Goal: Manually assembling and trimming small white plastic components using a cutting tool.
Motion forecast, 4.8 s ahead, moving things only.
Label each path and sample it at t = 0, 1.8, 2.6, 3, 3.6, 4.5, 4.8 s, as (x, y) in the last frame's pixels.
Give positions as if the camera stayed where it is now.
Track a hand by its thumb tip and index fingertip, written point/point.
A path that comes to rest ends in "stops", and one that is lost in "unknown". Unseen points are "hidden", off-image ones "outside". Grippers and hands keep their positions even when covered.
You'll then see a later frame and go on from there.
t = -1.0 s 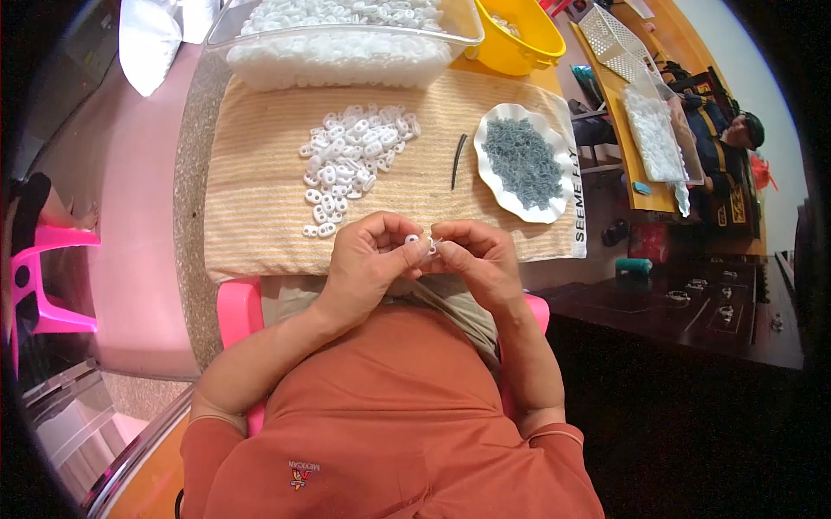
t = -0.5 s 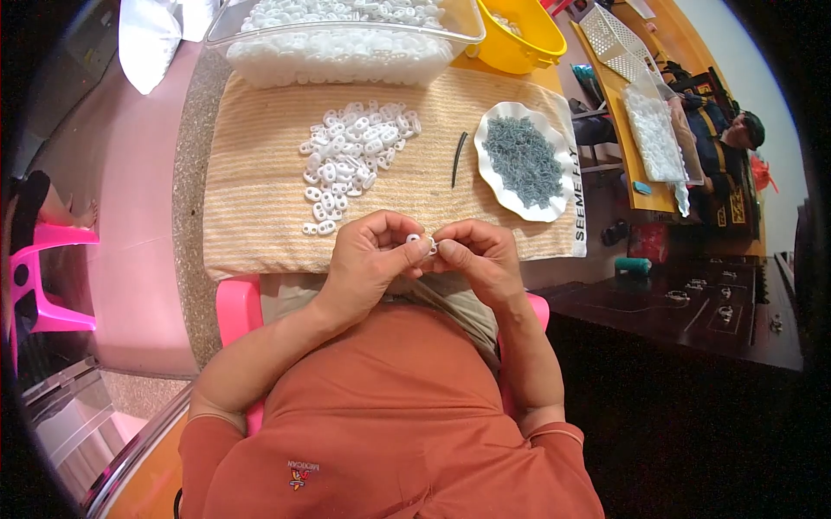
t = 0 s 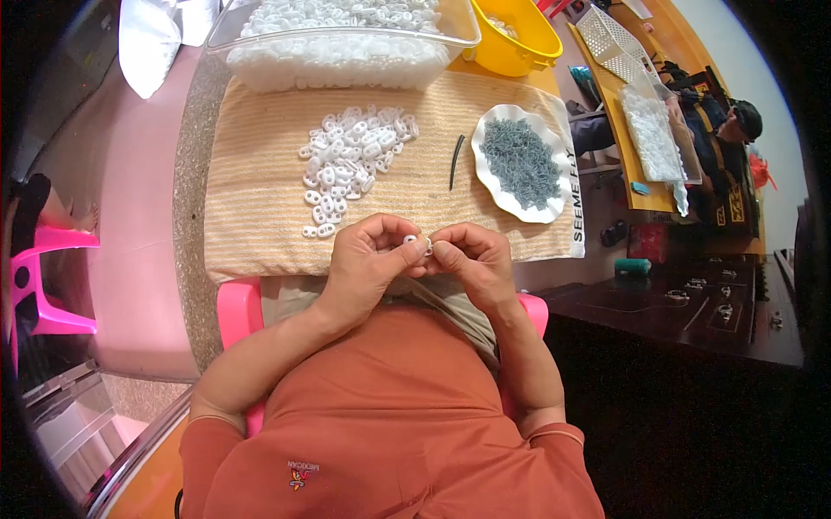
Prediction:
small white plastic cord-lock insert: (409, 240) (420, 229) (412, 223) stops
white two-hole plastic cord-lock shell: (428, 247) hidden hidden (422, 231) (430, 233) (432, 230) (434, 227)
left hand: (422, 241)/(419, 236) (409, 231)/(413, 231) (401, 228)/(403, 224) stops
right hand: (438, 246)/(430, 242) (421, 254)/(426, 250) (415, 243)/(421, 235) (433, 236)/(429, 225) (439, 235)/(439, 224) (436, 238)/(435, 220) (438, 235)/(435, 217)

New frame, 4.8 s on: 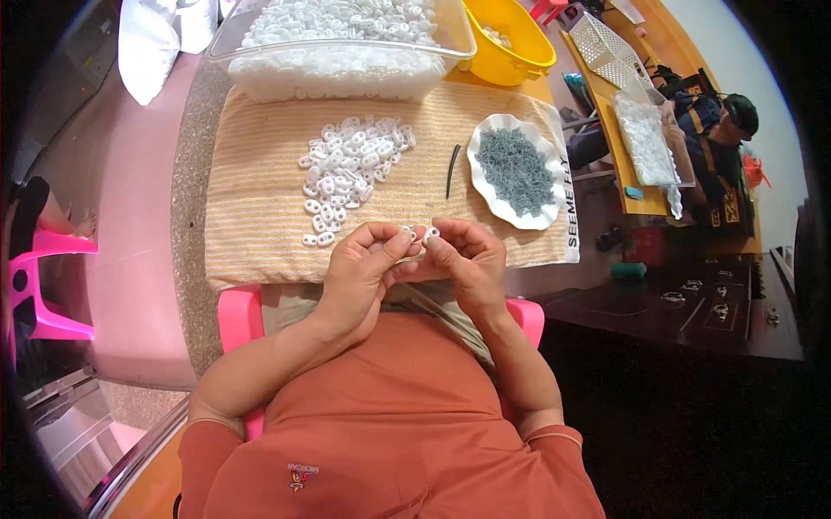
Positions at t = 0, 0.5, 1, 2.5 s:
small white plastic cord-lock insert: (409, 232) (410, 236) (412, 241) (419, 247)
left hand: (400, 235)/(405, 235) (401, 238)/(406, 238) (405, 243)/(407, 240) (412, 249)/(415, 242)
right hand: (436, 242)/(433, 225) (430, 248)/(428, 220) (432, 251)/(429, 223) (434, 259)/(430, 229)

